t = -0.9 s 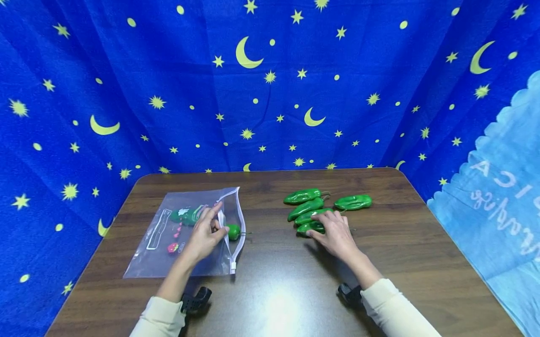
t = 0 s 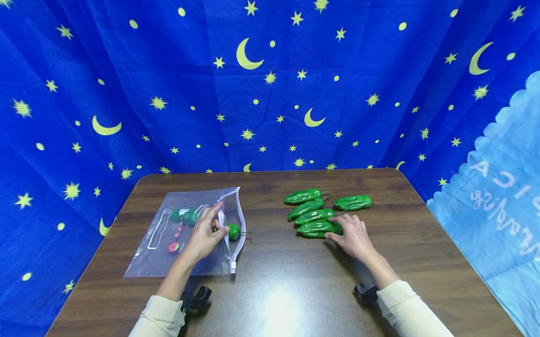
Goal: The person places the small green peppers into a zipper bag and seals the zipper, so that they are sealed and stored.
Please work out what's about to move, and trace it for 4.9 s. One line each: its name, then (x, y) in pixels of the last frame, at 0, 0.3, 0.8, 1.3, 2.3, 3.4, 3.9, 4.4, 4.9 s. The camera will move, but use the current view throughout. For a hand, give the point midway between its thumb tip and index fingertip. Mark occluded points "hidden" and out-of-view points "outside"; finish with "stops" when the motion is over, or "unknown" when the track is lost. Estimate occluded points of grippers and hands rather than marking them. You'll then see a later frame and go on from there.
small green pepper: (319, 228) (320, 231) (320, 233) (320, 235) (292, 237) (273, 236) (264, 231) (254, 227) (246, 228)
right hand: (326, 228) (328, 231) (328, 235) (327, 236) (299, 238) (279, 234) (272, 231) (263, 227) (254, 228)

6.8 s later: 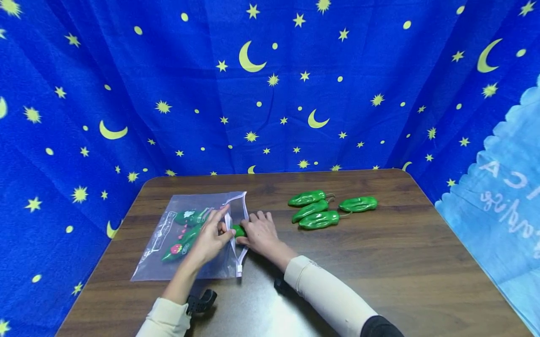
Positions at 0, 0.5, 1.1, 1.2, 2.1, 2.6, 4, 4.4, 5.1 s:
small green pepper: (319, 220) (319, 220) (319, 220) (319, 220) (319, 220) (317, 221) (322, 227) (320, 228) (298, 235)
right hand: (237, 234) (237, 233) (261, 229) (266, 230) (309, 221) (321, 218) (329, 227) (327, 229) (305, 235)

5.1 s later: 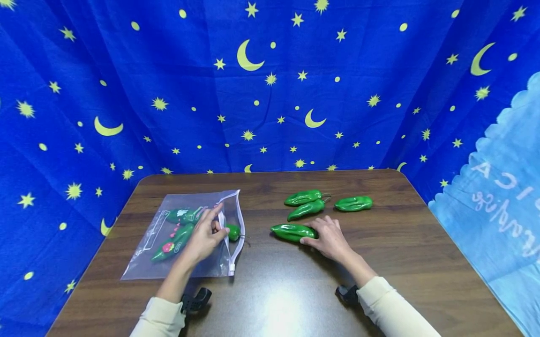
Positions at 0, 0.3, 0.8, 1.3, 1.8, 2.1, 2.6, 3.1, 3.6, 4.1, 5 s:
small green pepper: (294, 233) (285, 234) (272, 234) (265, 234) (258, 235) (253, 235) (247, 235) (241, 234) (237, 232) (234, 230) (232, 230)
right hand: (301, 234) (291, 234) (278, 233) (272, 234) (266, 235) (262, 234) (255, 234) (250, 234) (243, 233) (235, 233) (229, 229)

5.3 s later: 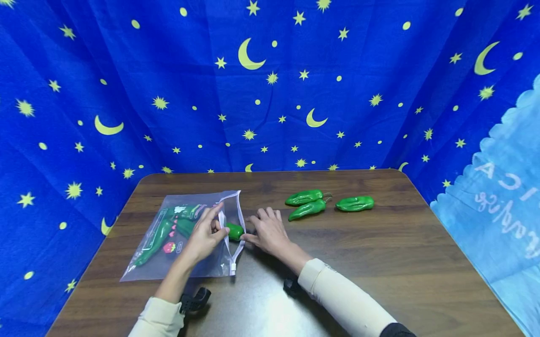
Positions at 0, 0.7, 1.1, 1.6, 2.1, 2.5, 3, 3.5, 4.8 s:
small green pepper: (307, 209) (307, 209) (307, 209) (306, 210) (307, 210) (305, 212) (301, 217) (300, 219) (274, 230)
right hand: (242, 229) (280, 219) (298, 215) (315, 207) (316, 205) (314, 209) (309, 217) (307, 223) (284, 232)

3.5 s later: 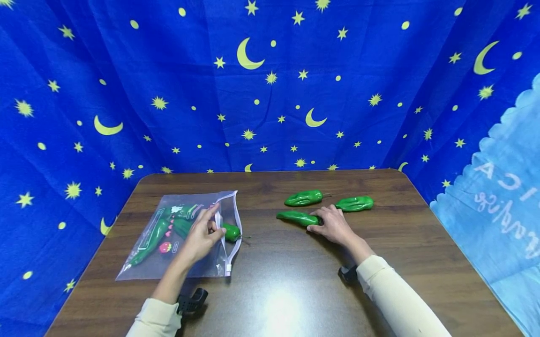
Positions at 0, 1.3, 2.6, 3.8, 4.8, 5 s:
small green pepper: (299, 219) (273, 229) (250, 235) (236, 232) (231, 234) (230, 234)
right hand: (306, 223) (283, 232) (258, 235) (241, 233) (230, 236) (228, 235)

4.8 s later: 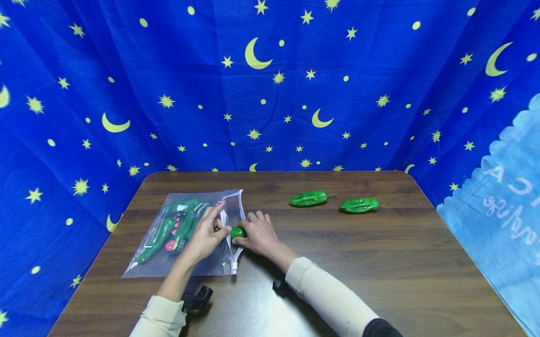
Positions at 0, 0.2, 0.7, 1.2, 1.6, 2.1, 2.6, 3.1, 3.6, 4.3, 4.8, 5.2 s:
small green pepper: (309, 198) (309, 198) (309, 198) (309, 198) (309, 198) (309, 198) (309, 199) (309, 199) (305, 199) (302, 203) (294, 209) (285, 219)
right hand: (234, 235) (233, 235) (234, 229) (260, 216) (278, 210) (304, 196) (313, 193) (315, 196) (312, 199) (307, 205) (301, 211) (292, 221)

